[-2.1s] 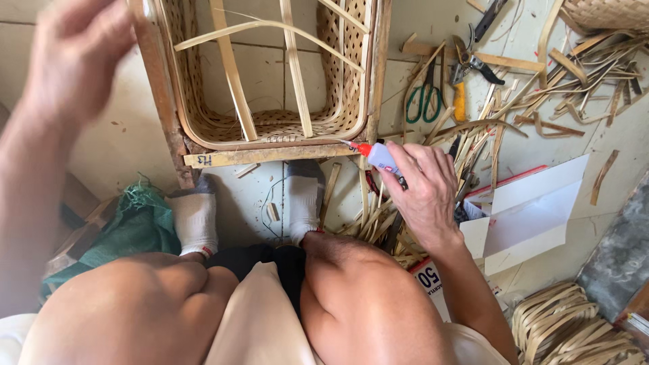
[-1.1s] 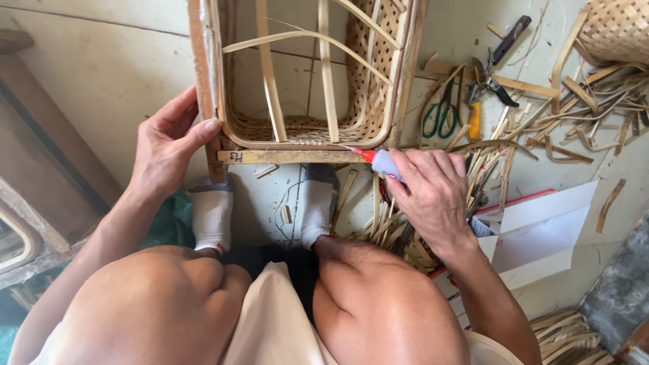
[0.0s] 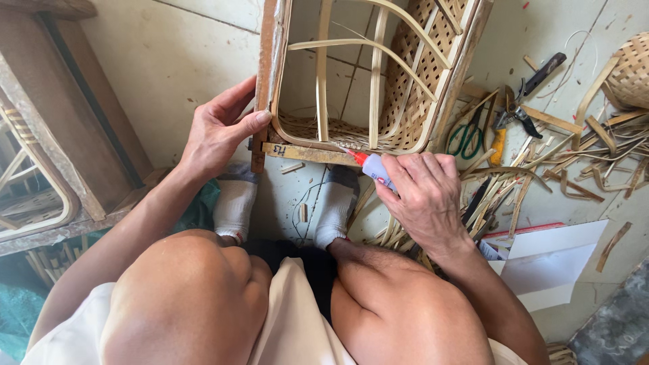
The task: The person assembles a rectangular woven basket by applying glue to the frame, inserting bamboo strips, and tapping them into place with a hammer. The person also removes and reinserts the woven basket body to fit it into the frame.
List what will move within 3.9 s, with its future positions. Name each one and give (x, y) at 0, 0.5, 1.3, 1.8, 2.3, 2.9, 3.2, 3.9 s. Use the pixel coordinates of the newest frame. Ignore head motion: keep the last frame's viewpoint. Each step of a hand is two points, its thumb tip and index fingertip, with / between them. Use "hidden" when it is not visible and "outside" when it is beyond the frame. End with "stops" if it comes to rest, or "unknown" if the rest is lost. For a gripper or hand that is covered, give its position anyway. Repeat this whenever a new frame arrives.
small white glue bottle with red nozzle: (374, 167) (355, 166) (335, 165) (328, 160) (328, 158) (308, 64) (303, 66) (313, 19)
right hand: (380, 182)/(385, 157) (361, 178)/(365, 154) (339, 177)/(344, 158) (325, 174)/(334, 152) (328, 170)/(336, 155) (330, 55)/(312, 40) (324, 58)/(307, 42) (341, 7)/outside

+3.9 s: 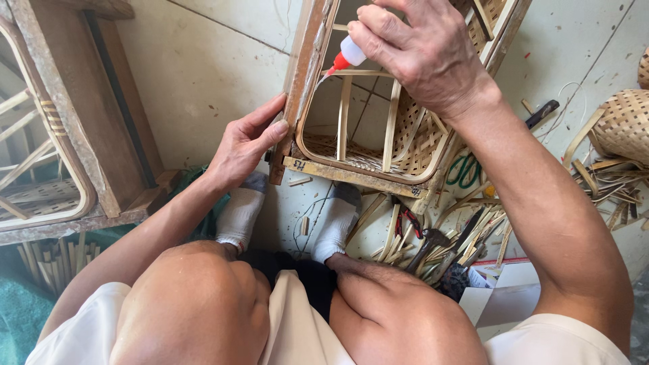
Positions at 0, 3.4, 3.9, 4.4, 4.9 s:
small white glue bottle with red nozzle: (352, 52) hidden hidden hidden outside

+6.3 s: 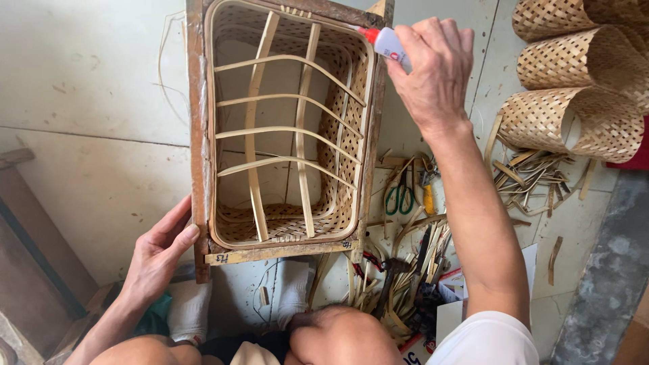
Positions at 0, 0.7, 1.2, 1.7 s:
small white glue bottle with red nozzle: (387, 44) (403, 77) (381, 126) (379, 143)
left hand: (194, 229)/(190, 195) (189, 229)/(185, 194) (180, 231)/(178, 196) (179, 234)/(176, 199)
right hand: (389, 56)/(398, 36) (394, 93)/(402, 87) (391, 122)/(372, 132) (387, 141)/(369, 151)

